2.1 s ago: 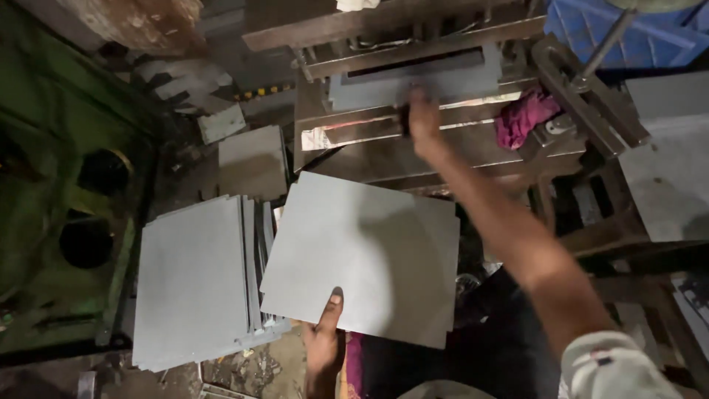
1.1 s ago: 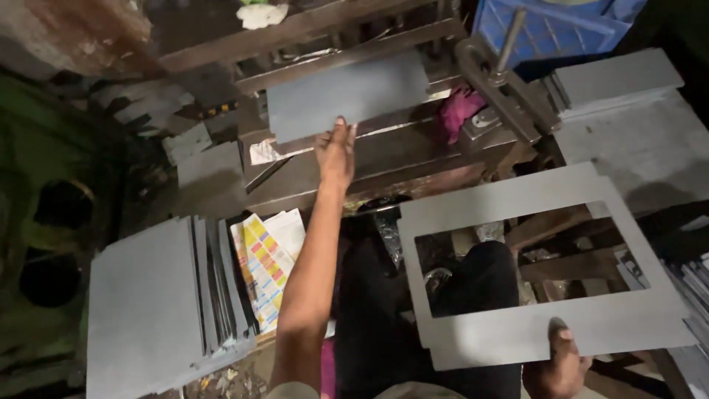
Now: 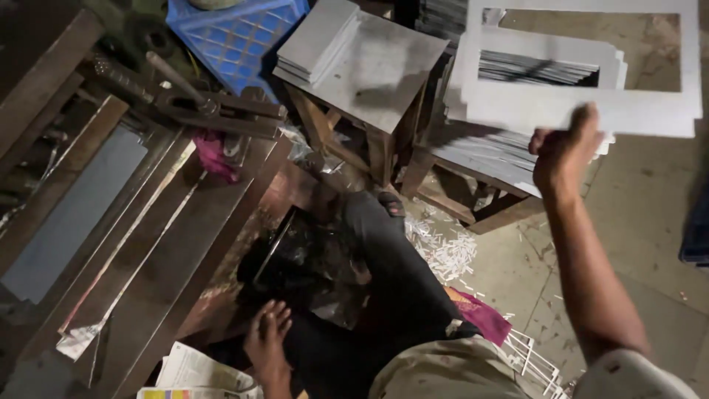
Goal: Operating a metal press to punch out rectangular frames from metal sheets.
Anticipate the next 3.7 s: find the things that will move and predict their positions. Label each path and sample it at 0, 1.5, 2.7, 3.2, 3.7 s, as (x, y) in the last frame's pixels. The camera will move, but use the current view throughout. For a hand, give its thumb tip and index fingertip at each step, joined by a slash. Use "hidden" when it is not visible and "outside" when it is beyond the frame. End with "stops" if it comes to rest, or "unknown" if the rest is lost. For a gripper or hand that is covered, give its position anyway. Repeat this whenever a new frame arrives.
grey metal sheet: (580, 53) hidden hidden (536, 63) hidden
grey metal sheet: (75, 211) (108, 202) (359, 197) (436, 155) (550, 50)
grey metal sheet: hidden outside (88, 196) stops
left hand: (269, 312)/(273, 303) outside (96, 211)/(107, 221) (261, 241)/(266, 242) (319, 285)/(319, 281)
right hand: (595, 109)/(568, 113) (133, 205)/(146, 230) (397, 242)/(403, 222) (485, 193)/(467, 193) (553, 88)/(536, 104)

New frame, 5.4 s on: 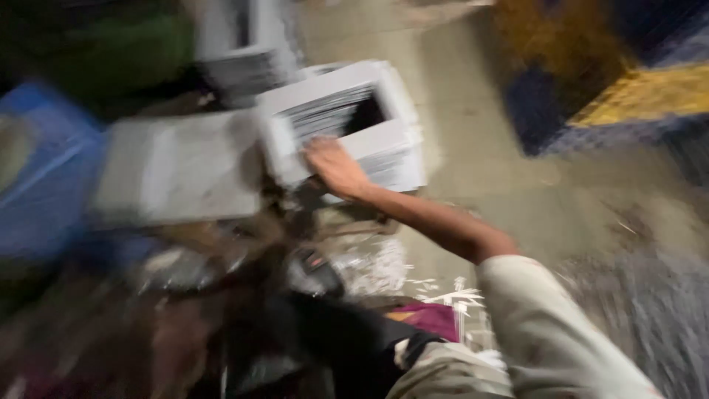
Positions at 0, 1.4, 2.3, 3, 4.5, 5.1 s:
grey metal sheet: outside outside outside (254, 321) (313, 127) (313, 127)
left hand: (312, 378)/(309, 372) outside outside outside unknown
right hand: (308, 194)/(304, 155) outside outside (332, 328)/(321, 316) (322, 256)/(327, 268) outside

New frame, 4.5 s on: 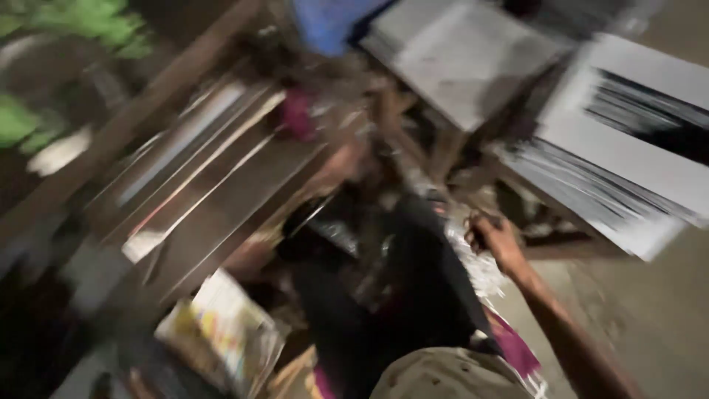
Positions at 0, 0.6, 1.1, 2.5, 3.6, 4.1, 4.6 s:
grey metal sheet: (177, 142) (177, 142) (191, 125) (466, 186) hidden hidden hidden
grey metal sheet: hidden outside (210, 373) (182, 122) (182, 122) (182, 122) (211, 137)
grey metal sheet: hidden outside outside hidden outside (152, 387) (216, 341)
right hand: (482, 214)/(473, 226) (250, 179)/(255, 186) (210, 142)/(216, 174) (510, 226)/(494, 225) (370, 252)/(370, 256) (218, 131)/(229, 159) (235, 172)/(236, 175)

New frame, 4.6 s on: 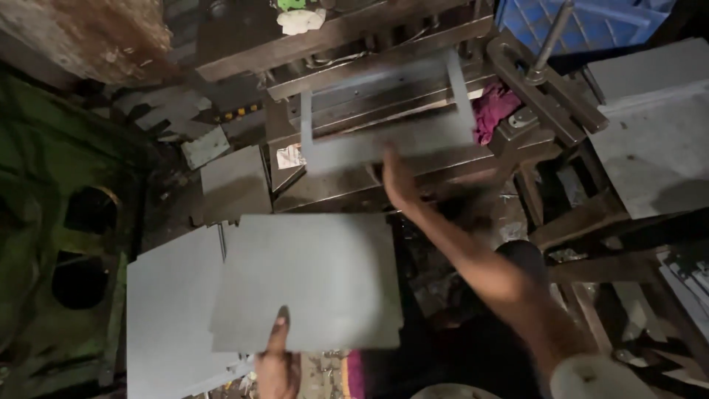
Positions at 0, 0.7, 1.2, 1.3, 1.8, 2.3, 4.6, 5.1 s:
grey metal sheet: (388, 109) (514, 269) (519, 282) (520, 284) outside outside stops
grey metal sheet: (308, 282) (381, 110) (375, 80) (371, 80) (366, 76) stops
left hand: (289, 348)/(285, 323) (363, 145)/(358, 136) (361, 91)/(364, 102) (358, 101)/(365, 108) (429, 256)/(430, 253) (424, 276)/(424, 274) unknown
right hand: (393, 149)/(387, 151) (542, 332)/(536, 321) unknown

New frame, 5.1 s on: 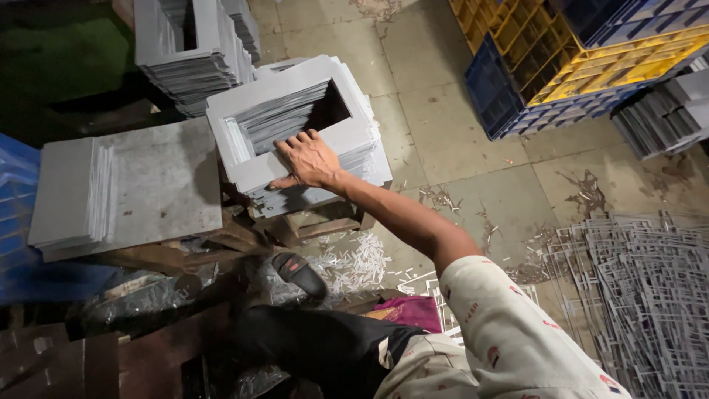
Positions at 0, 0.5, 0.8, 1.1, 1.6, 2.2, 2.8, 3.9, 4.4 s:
grey metal sheet: outside outside outside outside outside outside outside (259, 319) (266, 295)
right hand: (271, 190)/(277, 142) (276, 204)/(282, 160) (256, 362)/(248, 340) outside outside outside outside (311, 338)/(308, 332) (321, 321)/(311, 311)

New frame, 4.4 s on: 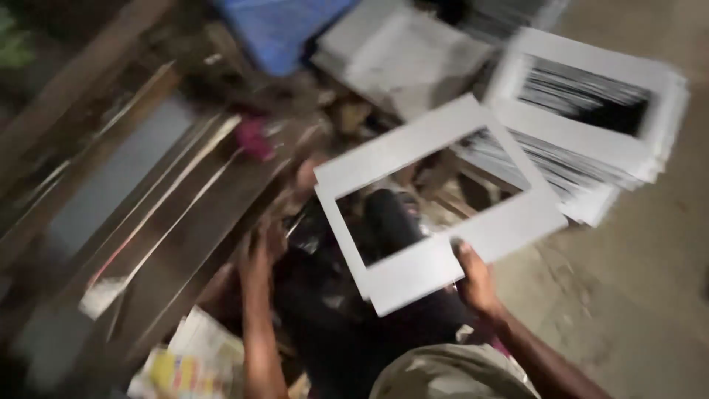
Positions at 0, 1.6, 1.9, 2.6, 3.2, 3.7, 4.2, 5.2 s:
grey metal sheet: (434, 202) hidden hidden hidden hidden (580, 79) hidden hidden
grey metal sheet: (120, 177) (142, 168) (161, 169) (385, 174) (383, 205) (548, 103) (583, 83) hidden
grey metal sheet: hidden outside outside (132, 205) (113, 162) (132, 157) stops
left hand: (264, 228)/(267, 217) outside outside (149, 248)/(153, 244) (126, 172)/(145, 171) (287, 246)/(293, 241) (207, 349)/(212, 339) unknown
right hand: (462, 254)/(453, 242) (144, 153)/(154, 196) (189, 193)/(194, 192) (421, 232)/(434, 219) (424, 237)/(420, 230) (574, 163)/(550, 169) (485, 180)/(481, 190) (147, 142)/(161, 184)

